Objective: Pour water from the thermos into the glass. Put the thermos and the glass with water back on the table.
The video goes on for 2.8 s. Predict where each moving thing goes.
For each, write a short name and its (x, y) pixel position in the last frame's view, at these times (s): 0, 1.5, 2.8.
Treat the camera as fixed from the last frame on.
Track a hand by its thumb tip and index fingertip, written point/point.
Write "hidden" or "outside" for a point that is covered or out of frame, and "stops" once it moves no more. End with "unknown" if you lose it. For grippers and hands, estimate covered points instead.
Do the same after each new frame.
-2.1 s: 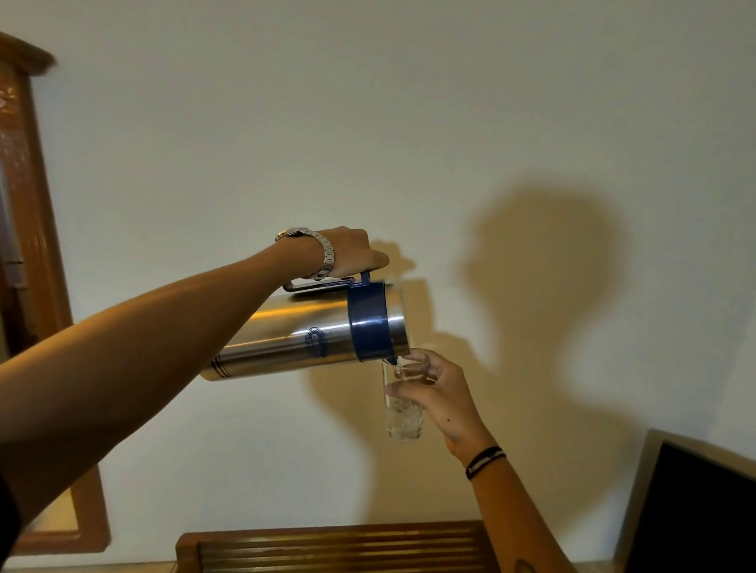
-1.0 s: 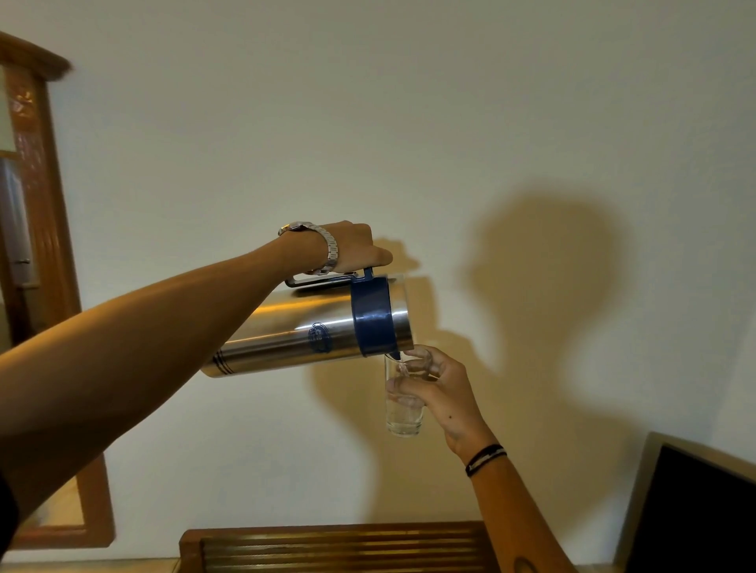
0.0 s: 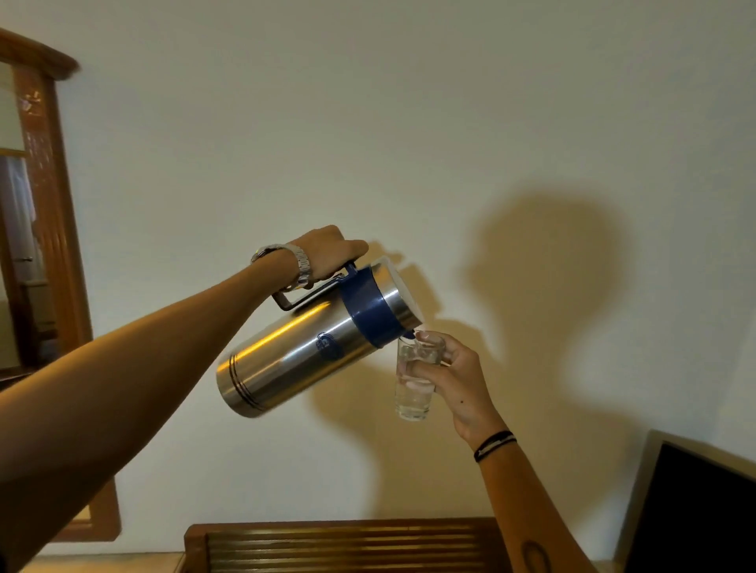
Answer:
steel thermos with blue handle: (321, 339) (316, 514) outside
clear drinking glass: (417, 378) (417, 524) outside
left hand: (356, 248)/(337, 265) (262, 497)/(266, 501) outside
right hand: (400, 371)/(413, 339) (404, 544)/(418, 502) outside

